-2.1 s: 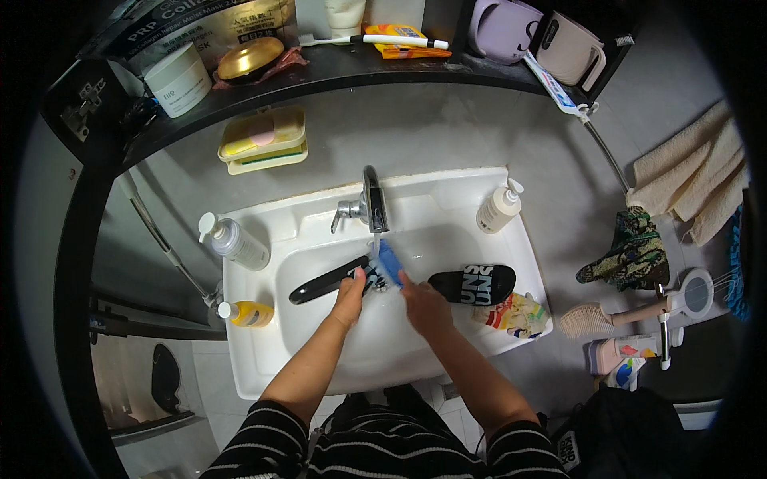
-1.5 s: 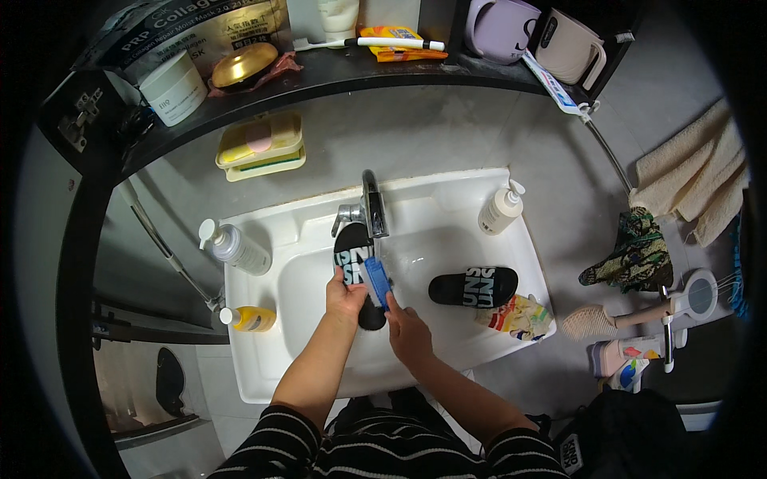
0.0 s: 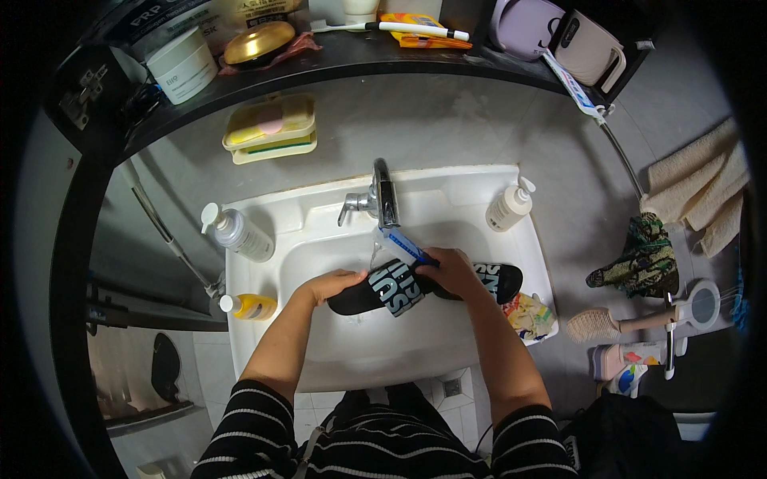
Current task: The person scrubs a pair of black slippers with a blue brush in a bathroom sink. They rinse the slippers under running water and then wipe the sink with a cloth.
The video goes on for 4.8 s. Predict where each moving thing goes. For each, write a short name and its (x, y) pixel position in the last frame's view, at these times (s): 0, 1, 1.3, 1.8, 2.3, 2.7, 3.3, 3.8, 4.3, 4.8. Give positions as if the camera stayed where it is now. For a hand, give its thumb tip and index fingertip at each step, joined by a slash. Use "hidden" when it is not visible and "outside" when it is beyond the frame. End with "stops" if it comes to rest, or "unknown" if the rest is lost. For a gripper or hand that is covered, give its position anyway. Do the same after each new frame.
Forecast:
black slipper with pale blue lettering: (383, 289) (379, 287) (372, 276) (371, 262) (377, 269) (363, 281) (372, 292) (369, 296) (360, 291) (367, 298)
blue scrubbing brush: (417, 254) (393, 301) (389, 302) (382, 300) (417, 300) (391, 289) (416, 266) (424, 266) (390, 297) (372, 280)
left hand: (367, 271)/(367, 284) (376, 319)/(376, 298) (375, 310)/(372, 288) (360, 276)/(376, 272) (370, 269)/(381, 279) (358, 282)/(368, 303) (345, 290)/(376, 305) (365, 294)/(359, 304) (353, 279)/(357, 295) (356, 283)/(354, 300)
right hand: (419, 270)/(419, 258) (385, 298)/(389, 289) (385, 305)/(392, 289) (387, 322)/(388, 298) (418, 328)/(421, 304) (401, 315)/(397, 292) (398, 253)/(401, 257) (412, 285)/(422, 265) (395, 318)/(396, 295) (383, 292)/(382, 274)

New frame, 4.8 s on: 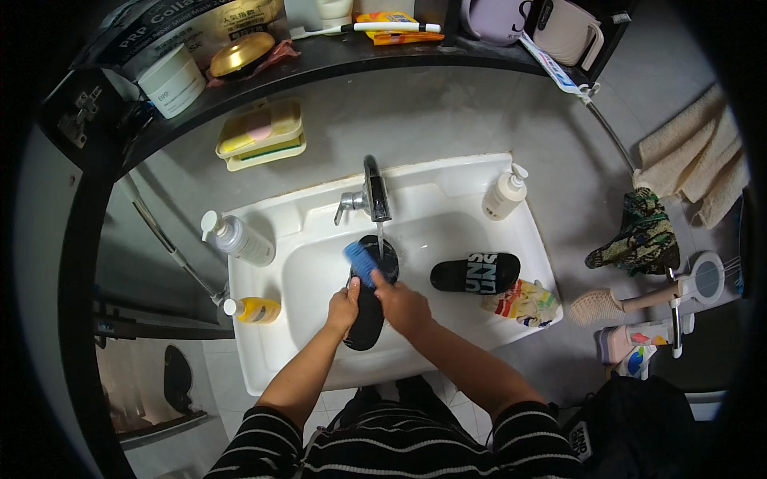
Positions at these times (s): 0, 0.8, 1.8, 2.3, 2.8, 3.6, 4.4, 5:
black slipper with pale blue lettering: (370, 295) (351, 273) (367, 293) (352, 285) (369, 295) (387, 268) (381, 279) (384, 275)
blue scrubbing brush: (373, 275) (382, 326) (390, 279) (405, 281) (406, 266) (416, 240) (518, 248) (525, 267)
left hand: (358, 280)/(358, 297) (329, 267)/(352, 276) (357, 276)/(369, 300) (352, 286)/(363, 292) (370, 295)/(382, 309) (378, 269)/(361, 242) (371, 276)/(362, 253) (368, 278)/(362, 254)
right hand: (384, 287)/(383, 269) (393, 339)/(388, 316) (405, 295)/(403, 275) (402, 296)/(403, 278) (390, 285)/(410, 255) (405, 267)/(423, 240) (513, 267)/(528, 244) (401, 261)/(419, 238)

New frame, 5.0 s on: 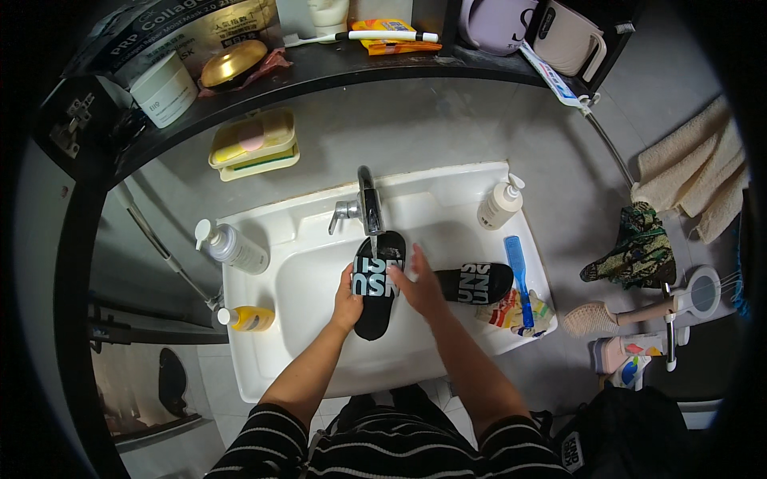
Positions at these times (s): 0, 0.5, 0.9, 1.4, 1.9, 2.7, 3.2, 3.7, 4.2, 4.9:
black slipper with pale blue lettering: (378, 285) (343, 296) (336, 254) (348, 261) (356, 287) (428, 290) (513, 263) (519, 256) (479, 318) (439, 403)
black slipper with pale blue lettering: (472, 284) (465, 281) (464, 280) (440, 289) (411, 274) (481, 289) (564, 275) (531, 295) (478, 363) (457, 422)
multicoloured striped cloth: (516, 313) (516, 313) (516, 313) (516, 313) (516, 313) (516, 313) (480, 313) (453, 313) (339, 284) (365, 307)
left hand: (361, 287)/(356, 263) (327, 299)/(324, 286) (316, 245)/(322, 235) (329, 248)/(337, 249) (343, 297)/(336, 281) (390, 301)/(401, 267) (508, 315)/(506, 299) (423, 318)/(422, 315) (331, 287)/(331, 289) (360, 398)/(367, 353)
right hand: (395, 272)/(413, 249) (452, 280)/(472, 262) (460, 287)/(489, 264) (440, 299)/(458, 269) (414, 298)/(407, 271) (445, 309)/(459, 294) (515, 288)/(530, 283) (520, 286)/(534, 283) (474, 353)/(488, 353) (437, 417)/(444, 415)

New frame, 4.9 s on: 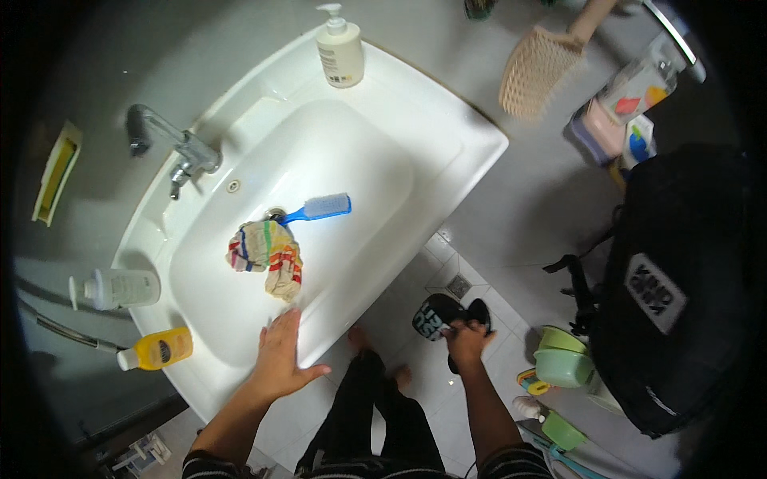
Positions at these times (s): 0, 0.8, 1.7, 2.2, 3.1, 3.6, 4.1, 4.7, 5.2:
black slipper with pale blue lettering: (439, 316) (398, 310) hidden hidden hidden hidden hidden hidden hidden
black slipper with pale blue lettering: (472, 327) (414, 293) hidden hidden hidden hidden hidden hidden hidden
blue scrubbing brush: (307, 212) (307, 212) (307, 212) (305, 217) (302, 224) (416, 104) (428, 113) stops
multicoloured striped cloth: (268, 254) (268, 254) (268, 254) (260, 260) (295, 263) (270, 217) (237, 231) (252, 249) (272, 200)
left hand: (326, 370)/(297, 311) (322, 370)/(293, 317) (338, 356)/(315, 307) (291, 268)/(272, 254) (299, 252)/(282, 242) (246, 222)/(254, 227) (213, 250)/(243, 257) (234, 241)/(253, 224) (244, 215)/(256, 209)
right hand: (447, 333)/(454, 326) (411, 311)/(419, 292) (211, 249)/(204, 224) (194, 231)/(187, 204) (327, 227)/(316, 211) (414, 125)/(413, 98) (228, 228)/(235, 212) (256, 245)/(264, 247) (266, 157)/(291, 161)

